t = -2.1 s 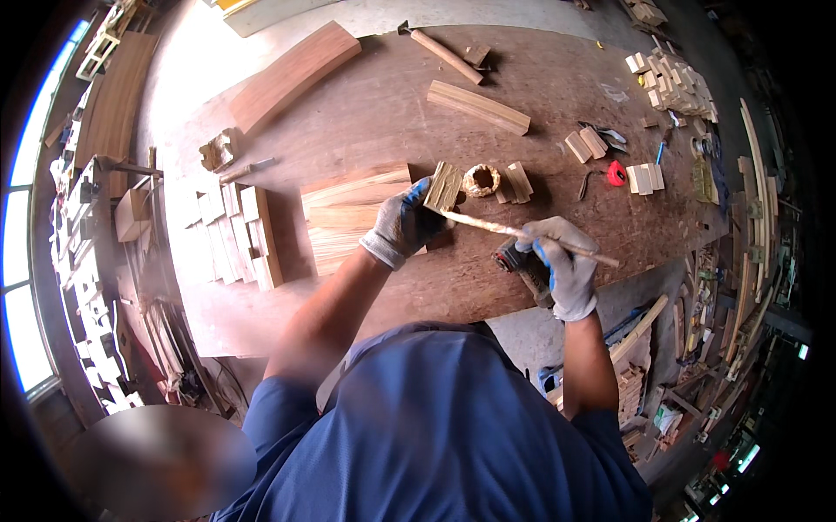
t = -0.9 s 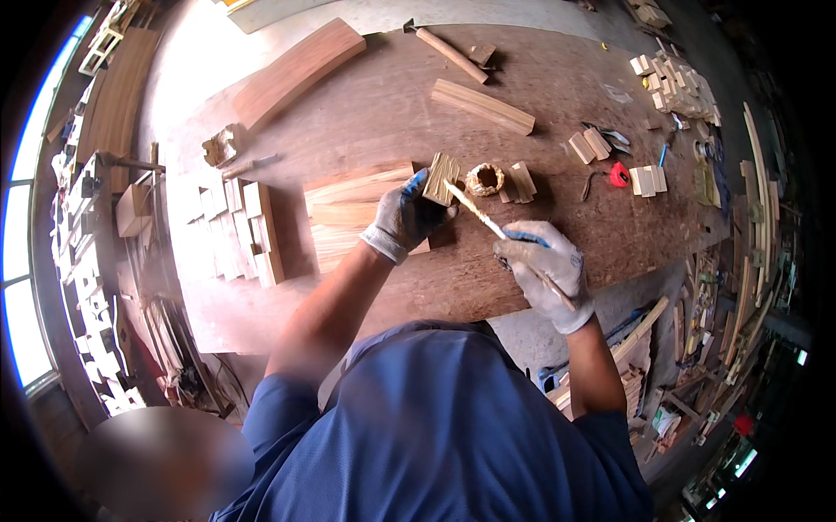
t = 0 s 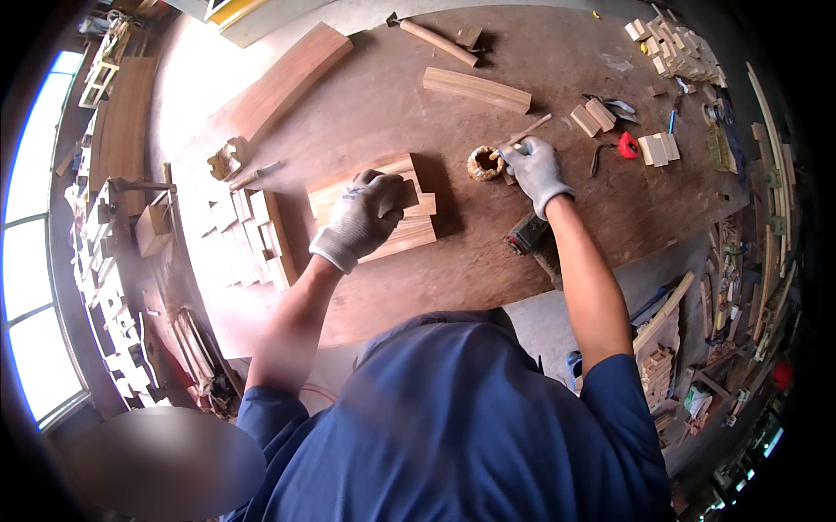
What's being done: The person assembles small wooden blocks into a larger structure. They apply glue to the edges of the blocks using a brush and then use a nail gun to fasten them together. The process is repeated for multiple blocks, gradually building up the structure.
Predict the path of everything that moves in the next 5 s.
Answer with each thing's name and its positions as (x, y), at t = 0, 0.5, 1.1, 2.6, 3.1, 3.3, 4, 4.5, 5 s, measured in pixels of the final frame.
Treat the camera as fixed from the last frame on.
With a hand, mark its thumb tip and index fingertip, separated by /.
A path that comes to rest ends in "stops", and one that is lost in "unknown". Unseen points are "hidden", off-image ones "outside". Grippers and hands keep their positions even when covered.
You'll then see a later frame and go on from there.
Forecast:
small grooved wooden block: (402, 194) (418, 204) (419, 205) (426, 221) (427, 221) (427, 221) (428, 221) (428, 222) (433, 213)
gray pneumatic nail gun: (532, 240) (548, 228) (550, 227) (513, 224) (502, 227) (500, 227) (499, 226) (503, 227) (493, 207)
long wooden slat: (342, 213) (360, 209) (364, 207) (368, 213) (366, 214) (365, 214) (366, 214) (365, 215) (357, 219)
left hand: (397, 211)/(402, 185) (410, 217)/(417, 193) (413, 220)/(419, 192) (422, 231)/(428, 208) (421, 232)/(428, 207) (420, 232)/(428, 208) (422, 230)/(428, 208) (423, 232)/(430, 208) (434, 226)/(439, 204)
right hand: (503, 150)/(510, 153) (522, 243)/(531, 229) (524, 250)/(534, 233) (499, 251)/(502, 240) (492, 250)/(496, 244) (490, 251)/(494, 245) (490, 250)/(495, 245) (492, 251)/(494, 240) (510, 226)/(512, 204)

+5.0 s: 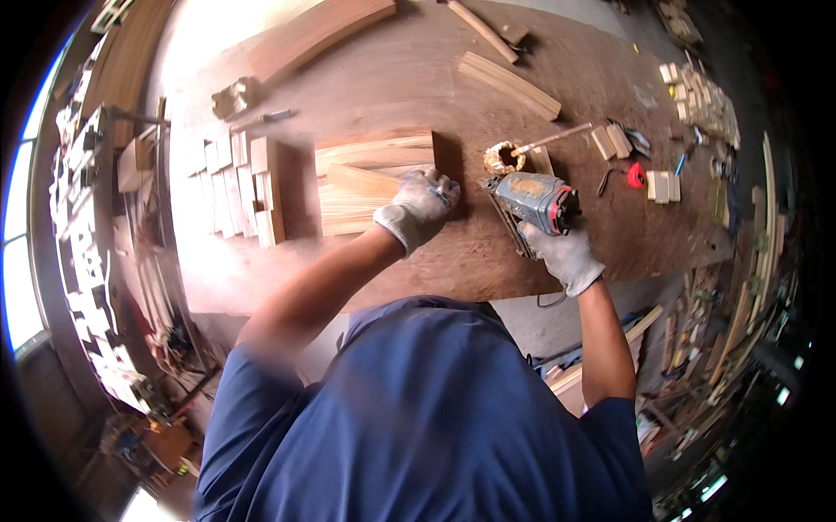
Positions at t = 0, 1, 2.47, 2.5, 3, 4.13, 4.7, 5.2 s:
small grooved wooden block: (441, 196) (444, 188) (439, 190) (438, 190) (436, 177) (436, 196) (342, 139) (248, 146)
gray pneumatic nail gun: (533, 205) (400, 140) (357, 160) (357, 160) (444, 152) (567, 232) (560, 228) (559, 227)
long wooden slat: (372, 185) (392, 180) (388, 179) (386, 179) (384, 181) (398, 183) (358, 195) (263, 187)
left hand: (441, 209)/(449, 188) (474, 208)/(475, 194) (477, 184)/(487, 154) (477, 183)/(486, 154) (455, 199)/(455, 194) (383, 205)/(399, 171) (361, 186)/(360, 184) (273, 184)/(261, 190)
right hand: (523, 225)/(528, 204) (441, 165)/(455, 155) (412, 167)/(428, 159) (412, 167)/(428, 158) (489, 195)/(496, 174) (527, 253)/(561, 229) (546, 254)/(576, 228) (547, 253)/(576, 228)

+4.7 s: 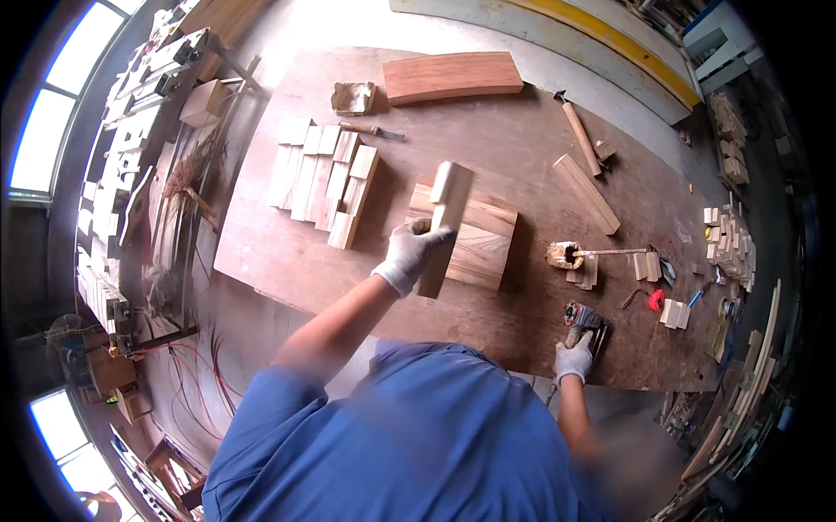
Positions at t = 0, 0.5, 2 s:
small grooved wooden block: (448, 184) (356, 147) hidden
long wooden slat: (441, 238) (351, 190) hidden
left hand: (450, 232)/(445, 229) (363, 192)/(347, 192) (422, 216)/(408, 207)
right hand: (561, 346)/(593, 330) (563, 345)/(593, 330) (490, 286)/(504, 275)

